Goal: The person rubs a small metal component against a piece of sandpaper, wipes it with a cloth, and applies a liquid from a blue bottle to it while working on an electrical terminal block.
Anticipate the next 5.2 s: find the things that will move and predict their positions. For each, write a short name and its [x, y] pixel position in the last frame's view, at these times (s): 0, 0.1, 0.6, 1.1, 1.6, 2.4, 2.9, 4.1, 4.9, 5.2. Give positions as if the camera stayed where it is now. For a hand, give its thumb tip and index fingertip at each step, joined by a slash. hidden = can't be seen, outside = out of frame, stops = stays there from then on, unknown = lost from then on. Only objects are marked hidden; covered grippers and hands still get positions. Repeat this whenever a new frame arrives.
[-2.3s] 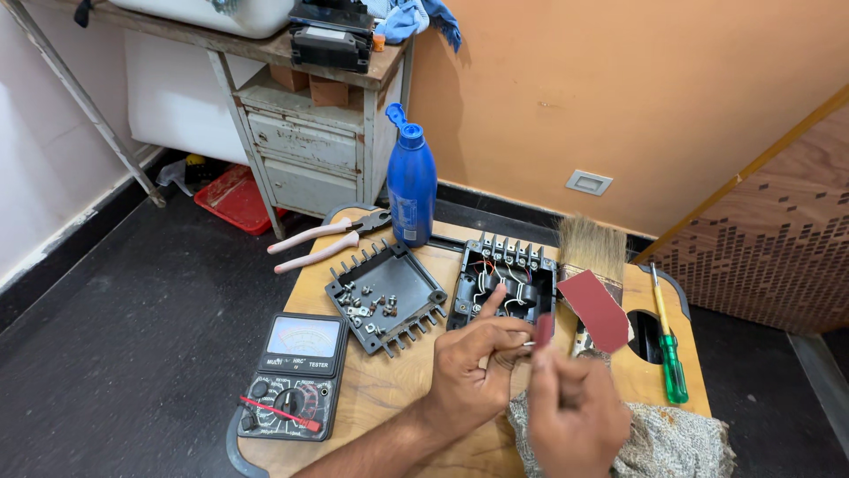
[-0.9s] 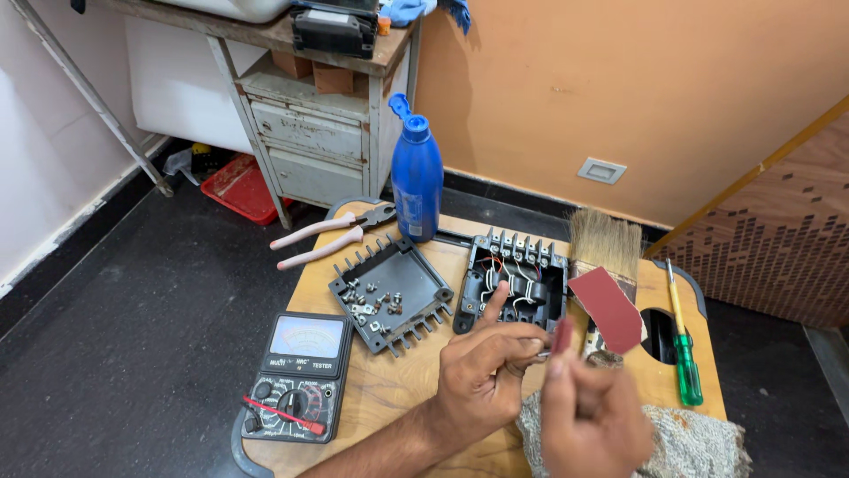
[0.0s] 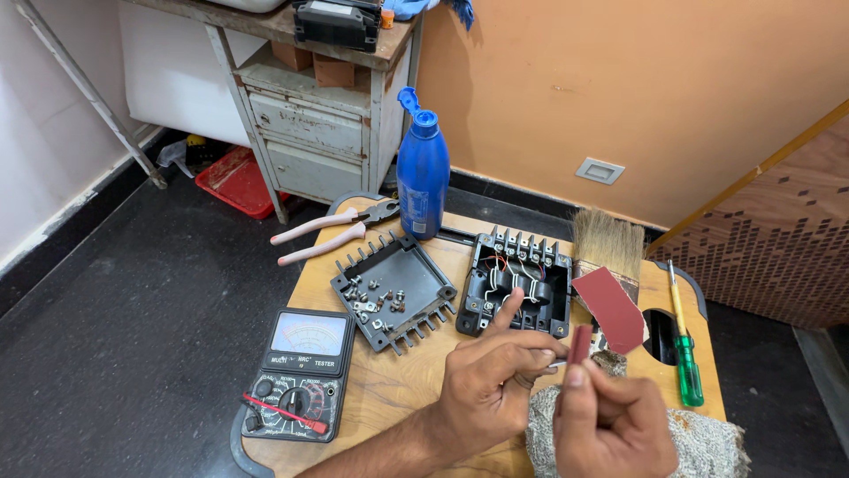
small flat metal strip: [557, 362] [554, 364] [539, 353] [544, 360] [563, 366] [571, 358] [571, 344] [575, 362] [572, 376] [567, 368]
rolled piece of red sandpaper: [580, 347] [575, 354] [552, 352] [556, 357] [586, 329] [563, 345] [578, 325] [594, 338] [583, 332] [579, 328]
left hand: [547, 362]/[540, 366] [546, 359]/[538, 365] [533, 345]/[527, 354] [536, 348]/[530, 358] [544, 356]/[538, 366] [562, 363]/[563, 348] [549, 351]/[556, 349] [567, 373]/[565, 354] [563, 381]/[568, 364] [556, 375]/[560, 358]
right hand: [568, 380]/[577, 386] [569, 383]/[576, 393] [552, 373]/[559, 381] [553, 379]/[560, 385] [588, 350]/[592, 358] [593, 356]/[573, 364] [591, 350]/[579, 341] [595, 368]/[577, 352] [578, 369]/[588, 355] [576, 365]/[578, 365]

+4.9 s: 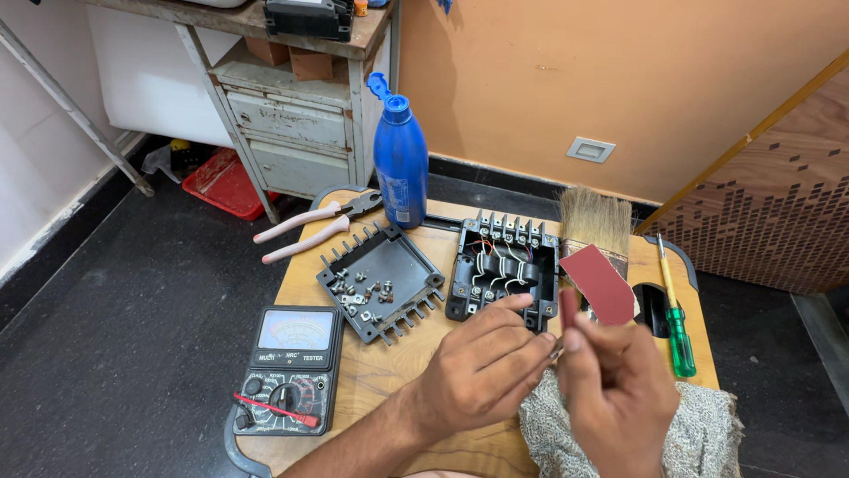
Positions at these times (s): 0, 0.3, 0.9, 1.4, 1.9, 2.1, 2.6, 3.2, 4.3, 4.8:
small flat metal strip: [554, 353] [550, 346] [529, 335] [542, 323] [533, 348] [533, 348] [534, 348] [542, 351] [531, 342] [534, 345]
rolled piece of red sandpaper: [569, 309] [565, 307] [542, 300] [526, 332] [548, 300] [538, 332] [548, 304] [557, 298] [541, 345] [550, 325]
left hand: [547, 359]/[550, 341] [541, 353]/[542, 336] [526, 338]/[525, 329] [527, 342]/[519, 338] [528, 348]/[528, 339] [525, 345]/[524, 336] [531, 349]/[528, 342] [531, 355]/[534, 348] [527, 336]/[529, 327] [529, 339]/[529, 329]
right hand: [565, 347]/[575, 332] [564, 343]/[566, 343] [545, 334]/[548, 329] [531, 358]/[535, 353] [553, 326]/[559, 319] [539, 360]/[547, 360] [547, 332]/[554, 325] [558, 330]/[564, 324] [545, 366]/[550, 369] [557, 349]/[564, 347]

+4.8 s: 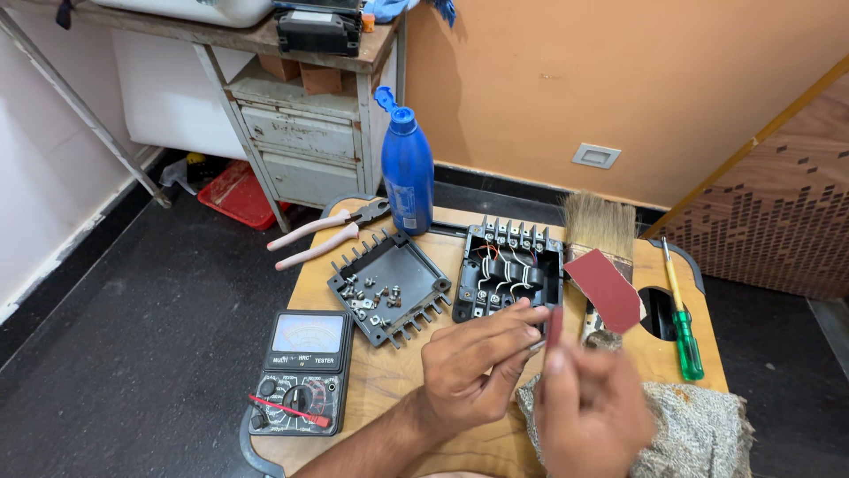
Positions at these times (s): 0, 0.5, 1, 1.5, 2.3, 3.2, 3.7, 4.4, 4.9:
small flat metal strip: [536, 345] [533, 348] [532, 345] [532, 342] [556, 325] [535, 321] [537, 317] [535, 325] [530, 325]
rolled piece of red sandpaper: [553, 328] [546, 316] [540, 336] [547, 341] [554, 310] [598, 308] [598, 303] [567, 326] [541, 336]
left hand: [531, 340]/[530, 330] [530, 345]/[531, 330] [527, 337]/[528, 333] [529, 339]/[531, 331] [541, 340]/[550, 334] [519, 326]/[529, 329] stops
right hand: [560, 351]/[568, 349] [543, 353]/[551, 353] [545, 360]/[549, 363] [552, 353]/[559, 355] [576, 331]/[561, 320] [610, 316]/[587, 303] [620, 314]/[602, 306] [593, 347]/[587, 339] [545, 362]/[559, 368]

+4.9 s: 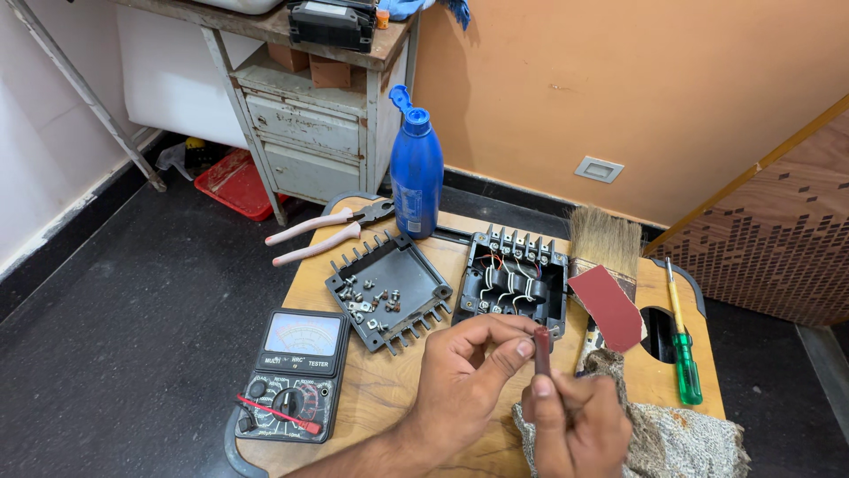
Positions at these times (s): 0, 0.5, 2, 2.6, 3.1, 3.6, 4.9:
small flat metal strip: [533, 343] [536, 337] [525, 336] [527, 336] [539, 336] [539, 337] [556, 345]
rolled piece of red sandpaper: [541, 353] [552, 312] [531, 342] [535, 339] [551, 310] [547, 344] [579, 326]
left hand: [524, 346]/[534, 347] [529, 343]/[536, 342] [519, 337]/[526, 340] [516, 339]/[528, 339] [527, 340]/[537, 342] [527, 340]/[539, 338] [544, 352]/[551, 353]
right hand: [544, 380]/[558, 387] [548, 352]/[555, 357] [538, 361]/[545, 337] [541, 358]/[552, 330] [551, 344]/[558, 323] [543, 373]/[555, 351] [568, 361]/[583, 345]

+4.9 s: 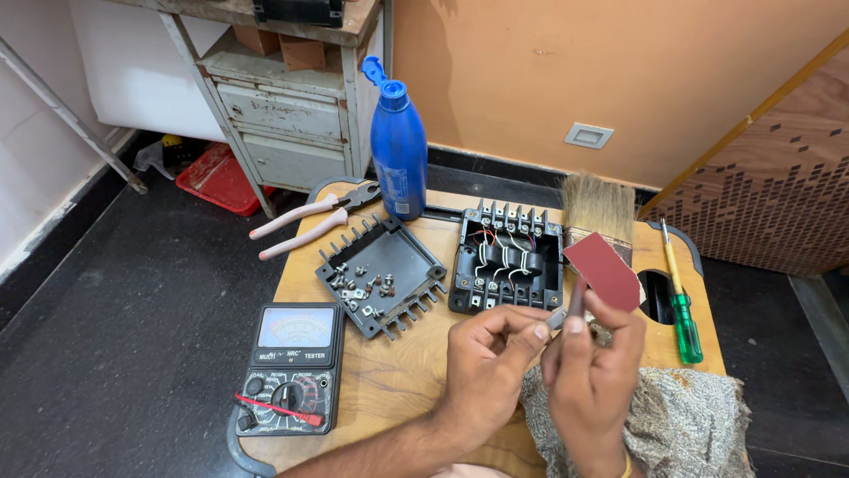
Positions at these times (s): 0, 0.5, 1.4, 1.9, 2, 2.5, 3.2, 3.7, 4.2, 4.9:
small flat metal strip: [554, 319] [558, 312] [549, 304] [548, 317] [536, 310] [551, 325] [559, 333] [563, 324] [553, 319] [577, 345]
rolled piece of red sandpaper: [577, 297] [591, 313] [545, 330] [561, 289] [543, 310] [567, 291] [623, 267] [544, 310] [540, 310] [582, 318]
left hand: [542, 326]/[549, 327] [541, 322]/[549, 319] [529, 316]/[538, 318] [533, 324]/[542, 327] [521, 314]/[531, 318] [538, 333]/[542, 339] [542, 339]/[546, 349] [547, 335]/[550, 336] [558, 342]/[556, 345] [558, 353]/[559, 350]
right hand: [567, 334]/[582, 316] [580, 340]/[596, 318] [548, 354]/[550, 329] [567, 329]/[572, 306] [556, 333]/[563, 310] [576, 329]/[578, 305] [637, 280]/[623, 258] [566, 339]/[557, 337] [574, 339]/[558, 329] [597, 350]/[593, 341]

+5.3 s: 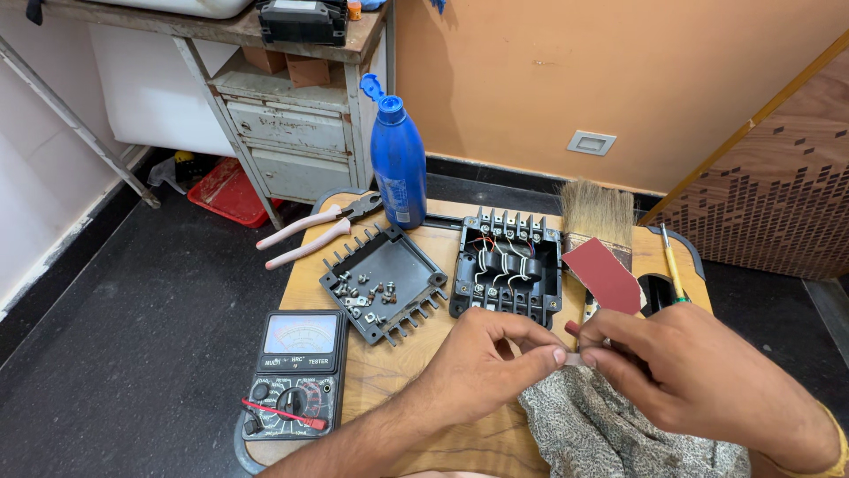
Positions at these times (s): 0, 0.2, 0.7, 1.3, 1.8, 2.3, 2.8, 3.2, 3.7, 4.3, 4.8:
small flat metal strip: [573, 358] [570, 355] [548, 321] [555, 322] [541, 322] [524, 311] [532, 324] [532, 317] [548, 320] [536, 320] [545, 325]
rolled piece of red sandpaper: [573, 329] [570, 325] [568, 326] [566, 293] [551, 321] [533, 302] [539, 292] [544, 307] [577, 319] [545, 310] [557, 294]
left hand: [555, 361]/[558, 359] [553, 356]/[559, 361] [533, 327]/[540, 334] [542, 333]/[550, 330] [532, 323]/[541, 325] [515, 315]/[523, 315] [523, 331]/[530, 329] [518, 320]/[527, 322] [531, 328]/[540, 334] [531, 326]/[534, 329] [531, 337]/[535, 337]
right hand: [590, 361]/[593, 352] [582, 358]/[587, 347] [580, 354]/[598, 327] [578, 321]/[583, 304] [552, 345]/[558, 325] [545, 328]/[551, 308] [549, 323]/[551, 305] [552, 338]/[554, 318] [571, 350]/[580, 333] [549, 338]/[554, 320] [564, 324]/[567, 309]

